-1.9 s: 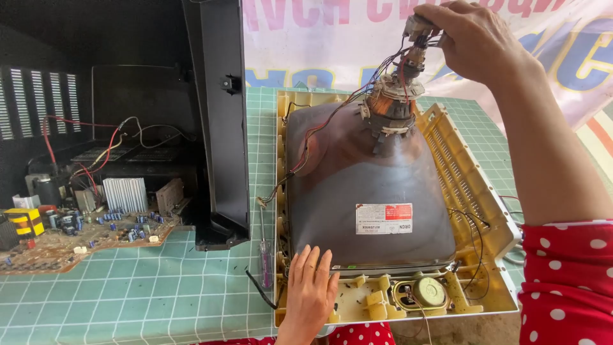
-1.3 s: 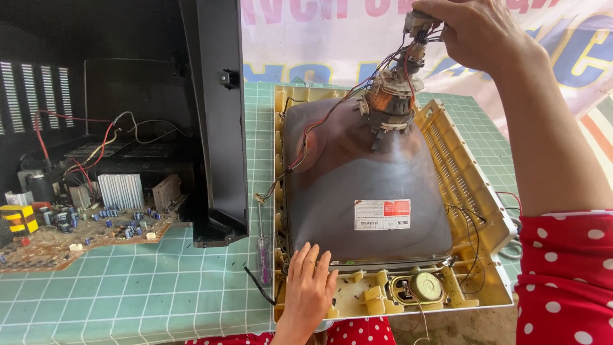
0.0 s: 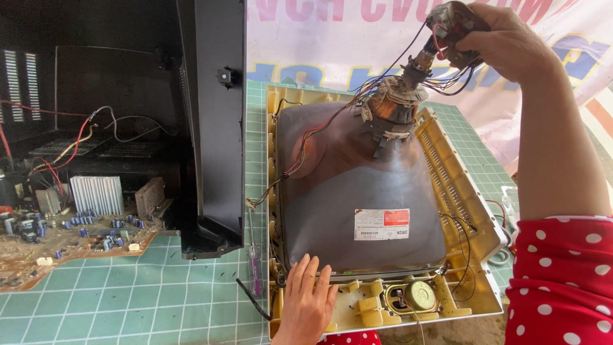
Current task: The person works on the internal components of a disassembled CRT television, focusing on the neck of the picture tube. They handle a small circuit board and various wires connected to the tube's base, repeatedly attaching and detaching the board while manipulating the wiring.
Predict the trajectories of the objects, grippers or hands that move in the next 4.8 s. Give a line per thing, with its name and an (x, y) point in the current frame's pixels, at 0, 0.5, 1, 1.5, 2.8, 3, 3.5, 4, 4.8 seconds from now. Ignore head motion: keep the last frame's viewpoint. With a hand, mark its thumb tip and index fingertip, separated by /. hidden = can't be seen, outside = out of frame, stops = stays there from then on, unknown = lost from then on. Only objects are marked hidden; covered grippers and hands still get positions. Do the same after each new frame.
small circuit board with attached wires: (456, 31) (454, 33) (455, 37) (445, 27) (414, 20) (417, 19) (422, 20) (433, 26) (427, 31)
right hand: (463, 47)/(447, 21) (463, 47)/(446, 10) (453, 38)/(443, 12) (456, 36)/(437, 11) outside/(427, 16) outside/(430, 14) outside/(429, 14) (451, 4)/(446, 25) (443, 8)/(434, 19)

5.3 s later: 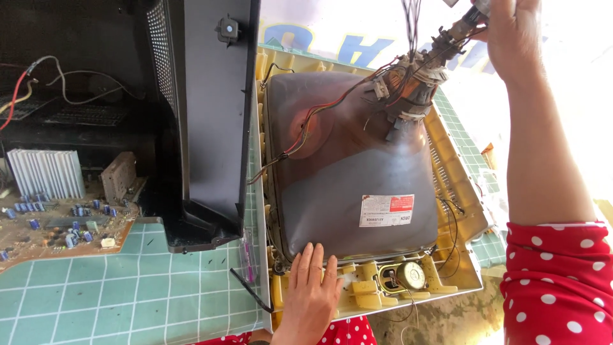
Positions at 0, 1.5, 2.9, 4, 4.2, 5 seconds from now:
small circuit board with attached wires: (474, 4) (489, 7) outside outside outside outside

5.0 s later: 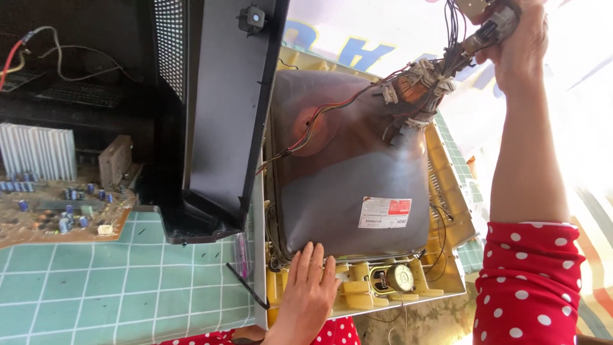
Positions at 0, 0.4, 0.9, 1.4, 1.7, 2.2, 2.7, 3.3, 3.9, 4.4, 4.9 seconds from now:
small circuit board with attached wires: (488, 11) (494, 9) (486, 4) (490, 6) (492, 6) (487, 6) (496, 1) (510, 2) (505, 0) (495, 3) outside
left hand: (337, 283)/(330, 259) (337, 283)/(330, 260) (338, 283)/(331, 260) (337, 288)/(333, 264) (338, 289)/(333, 265) (339, 290)/(334, 265) (337, 286)/(334, 265) (343, 290)/(336, 273) (327, 286)/(331, 276) (339, 291)/(331, 271) (337, 287)/(331, 270)
right hand: outside outside/(486, 1) outside/(489, 2) outside outside outside outside/(494, 4) outside outside outside outside

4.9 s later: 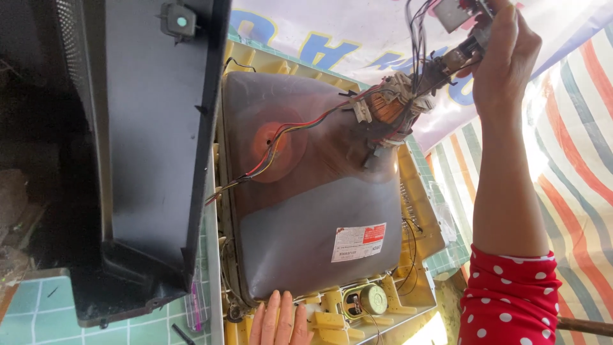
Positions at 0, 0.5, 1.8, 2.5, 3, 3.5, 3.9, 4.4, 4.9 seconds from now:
small circuit board with attached wires: (471, 11) (477, 10) (468, 15) (474, 16) (473, 21) (465, 4) outside outside outside
left hand: (310, 322)/(302, 306) (309, 328)/(302, 304) (312, 331)/(302, 309) (314, 329)/(305, 310) (316, 329)/(306, 310) (299, 321)/(293, 297) (371, 258)/(389, 238) (460, 27)/(463, 4) outside
right hand: (511, 14)/outside (516, 9)/(478, 33) (504, 5)/(469, 12) (511, 9)/(476, 7) (514, 11)/(477, 11) outside/(469, 5) outside/(472, 0) outside outside

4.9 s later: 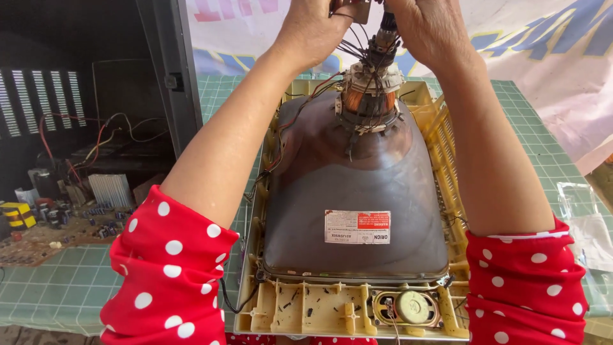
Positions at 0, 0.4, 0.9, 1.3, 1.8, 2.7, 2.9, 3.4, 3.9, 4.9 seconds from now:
left hand: (351, 7)/(353, 9) (340, 15)/outside (325, 19)/(327, 38) (338, 18)/(338, 28) (338, 23)/(345, 15) (345, 16)/(354, 37) (346, 13)/(358, 28) (340, 14)/(351, 35) (342, 13)/(348, 38) (341, 17)/(345, 39)
right hand: outside outside/(393, 11) outside/(395, 5) outside outside outside/(392, 1) outside/(390, 3) outside outside (399, 1)/outside

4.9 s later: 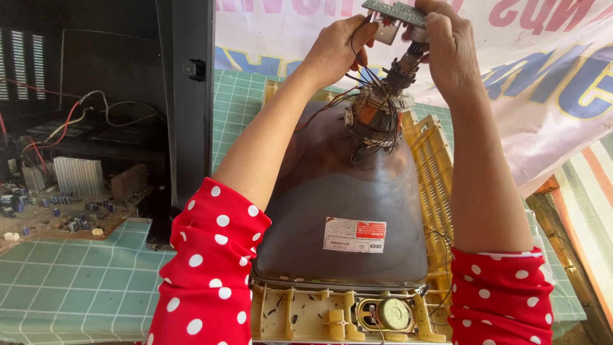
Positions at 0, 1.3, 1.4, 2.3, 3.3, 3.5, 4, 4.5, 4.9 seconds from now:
small circuit board with attached wires: (396, 16) (393, 11) (394, 8) (393, 10) (421, 15) (421, 13) (420, 10) stops
left hand: (374, 25)/(370, 47) (370, 18)/(381, 38) (371, 13)/(384, 25) (372, 22)/(381, 31) (410, 25)/(419, 6) (414, 28)/(424, 4) (426, 22)/(417, 16) (429, 23)/(417, 15) (421, 25)/(415, 19)
right hand: (437, 19)/(409, 6) (426, 16)/(415, 2) (423, 15)/(408, 9) (425, 4)/outside (439, 8)/outside (445, 8)/outside (437, 5)/outside (440, 11)/outside (436, 14)/outside

